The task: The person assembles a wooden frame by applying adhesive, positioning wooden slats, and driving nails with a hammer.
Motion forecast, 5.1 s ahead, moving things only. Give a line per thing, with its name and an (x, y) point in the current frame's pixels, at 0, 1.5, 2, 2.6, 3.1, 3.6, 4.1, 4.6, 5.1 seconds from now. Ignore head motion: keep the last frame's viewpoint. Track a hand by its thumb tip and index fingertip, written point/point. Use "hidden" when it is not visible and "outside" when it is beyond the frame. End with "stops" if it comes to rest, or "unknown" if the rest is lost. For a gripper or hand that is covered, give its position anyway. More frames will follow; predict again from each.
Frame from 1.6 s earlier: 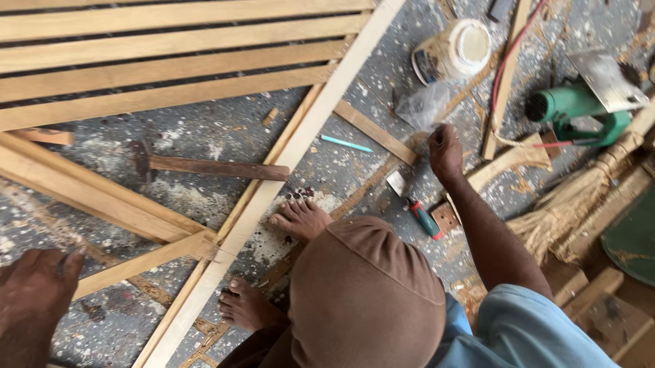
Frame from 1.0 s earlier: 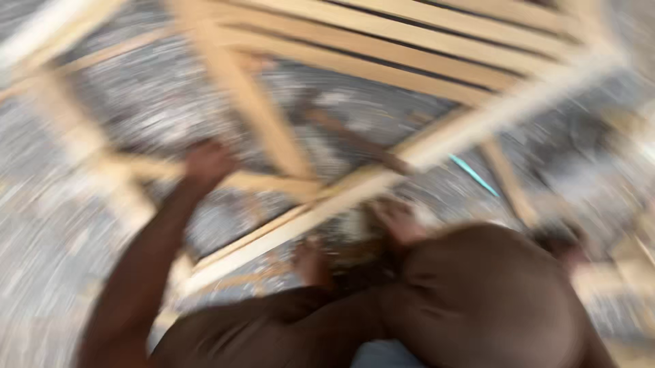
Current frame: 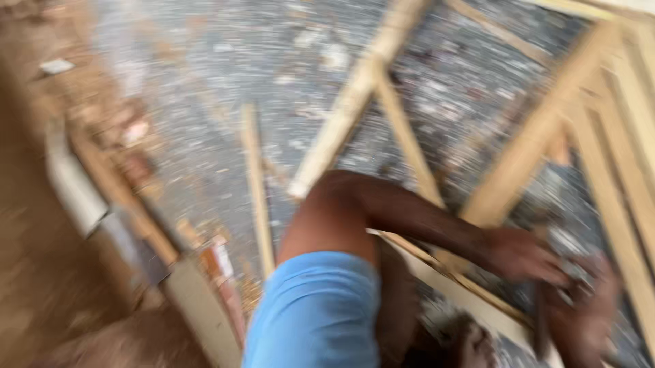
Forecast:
wooden-handled hammer: (541, 307) (523, 282) (540, 280) (646, 149) (616, 146) (612, 147) (648, 194) (628, 213) (622, 201)
left hand: (544, 276)/(574, 288) (575, 110)/(580, 106) (573, 113)/(577, 108) (577, 114)/(582, 94) (577, 111)/(586, 95) (578, 111)/(585, 92) (585, 105)/(607, 90) (583, 107)/(601, 106) unknown
right hand: (540, 284)/(574, 261) (510, 312)/(533, 298) (529, 309)/(548, 302) (626, 201)/outside (603, 191)/(629, 167) (598, 199)/(617, 176) (612, 234)/(651, 218) (595, 247)/(634, 234) (591, 239)/(628, 225)

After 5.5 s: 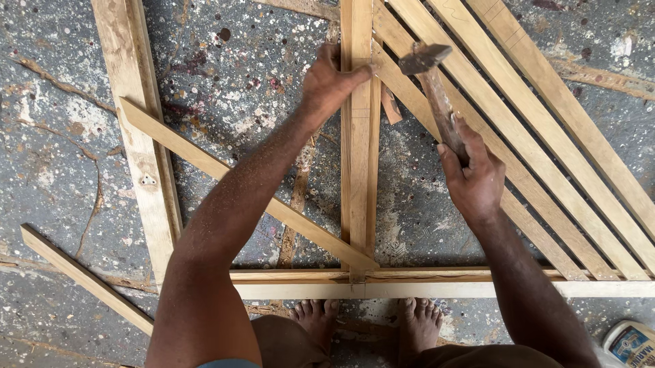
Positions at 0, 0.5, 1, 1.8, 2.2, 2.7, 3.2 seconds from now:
wooden-handled hammer: (439, 104) (418, 71) (432, 76) (429, 65) (429, 73) (435, 62) (421, 77)
right hand: (445, 145)/(460, 121) (431, 114)/(438, 89) (441, 108)/(448, 83) (433, 110)/(442, 82) (434, 113)/(445, 85) (445, 112)/(450, 80) (439, 127)/(442, 95)

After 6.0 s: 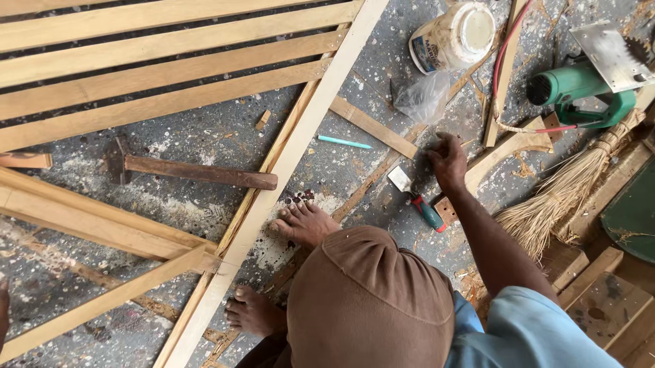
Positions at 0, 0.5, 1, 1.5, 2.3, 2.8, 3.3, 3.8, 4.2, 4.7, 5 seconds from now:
wooden-handled hammer: (186, 171) (186, 171) (186, 171) (186, 171) (216, 153) (215, 149) (163, 122) (1, 120) outside outside outside
small metal nail: (466, 144) (352, 165) (149, 202) (76, 182) outside outside hidden hidden hidden outside hidden
left hand: (31, 285)/(23, 288) (65, 245)/(46, 243) (153, 214)/(144, 203) outside outside outside outside outside outside outside (5, 157)/(4, 166)
right hand: (428, 149)/(436, 129) (346, 149)/(347, 123) (163, 202)/(112, 167) (199, 160)/(179, 134) (243, 171)/(234, 143) (232, 174)/(226, 141) (182, 153)/(174, 125) (56, 123)/(1, 108) (62, 121)/(8, 106) (20, 129)/outside (32, 129)/outside

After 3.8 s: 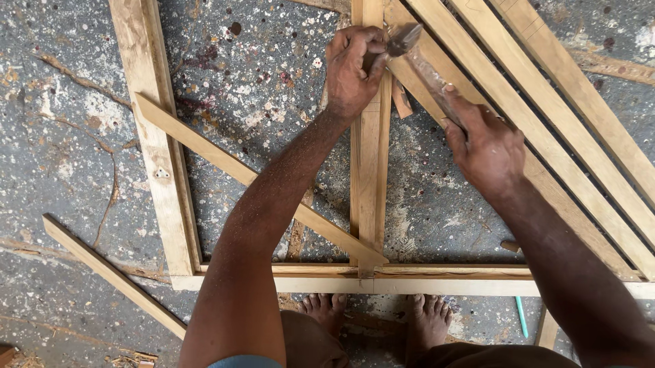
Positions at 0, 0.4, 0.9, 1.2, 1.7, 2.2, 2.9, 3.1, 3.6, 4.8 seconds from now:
wooden-handled hammer: (431, 82) (433, 74) (450, 68) (427, 62) (422, 75) (444, 65) (453, 57) (437, 64) (448, 60) (428, 211)
left hand: (386, 54)/(380, 33) (389, 52)/(381, 34) (377, 74)/(344, 48) (381, 81)/(358, 72) (380, 80)/(361, 74) (380, 79)/(360, 74) (383, 79)/(363, 73) (384, 78)/(365, 70) (386, 77)/(372, 68) (386, 32)/(371, 18)
right hand: (449, 119)/(455, 89) (449, 120)/(455, 89) (453, 116)/(469, 87) (439, 108)/(448, 78) (445, 107)/(448, 77) (445, 103)/(457, 76) (451, 106)/(460, 84) (456, 112)/(459, 84) (455, 104)/(460, 72) (429, 240)/(448, 206)

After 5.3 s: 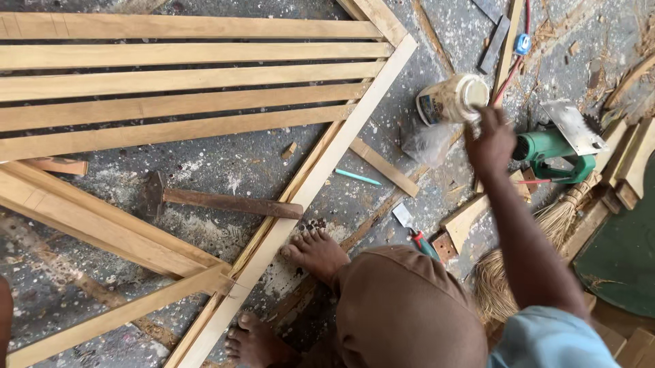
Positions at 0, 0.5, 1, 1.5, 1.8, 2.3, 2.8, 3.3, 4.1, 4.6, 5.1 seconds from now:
right hand: (463, 120)/(469, 103) (475, 121)/(466, 108) (488, 109)/(481, 84) (462, 107)/(451, 95) (249, 102)/(202, 77) outside (9, 128)/outside outside outside outside outside

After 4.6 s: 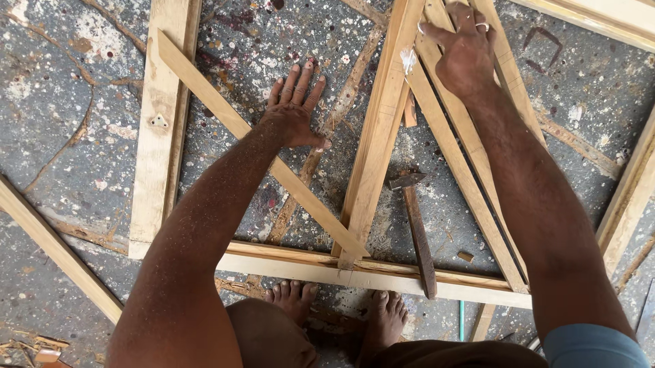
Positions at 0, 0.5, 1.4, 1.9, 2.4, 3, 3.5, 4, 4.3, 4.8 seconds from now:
right hand: (450, 45)/(415, 23) (449, 43)/(423, 20) (439, 68)/(408, 50) (429, 72)/(418, 52) (434, 76)/(408, 57) (436, 65)/(413, 48) (435, 64)/(406, 50) (441, 73)/(406, 73) (446, 67)/(409, 46) (428, 73)/(417, 48)

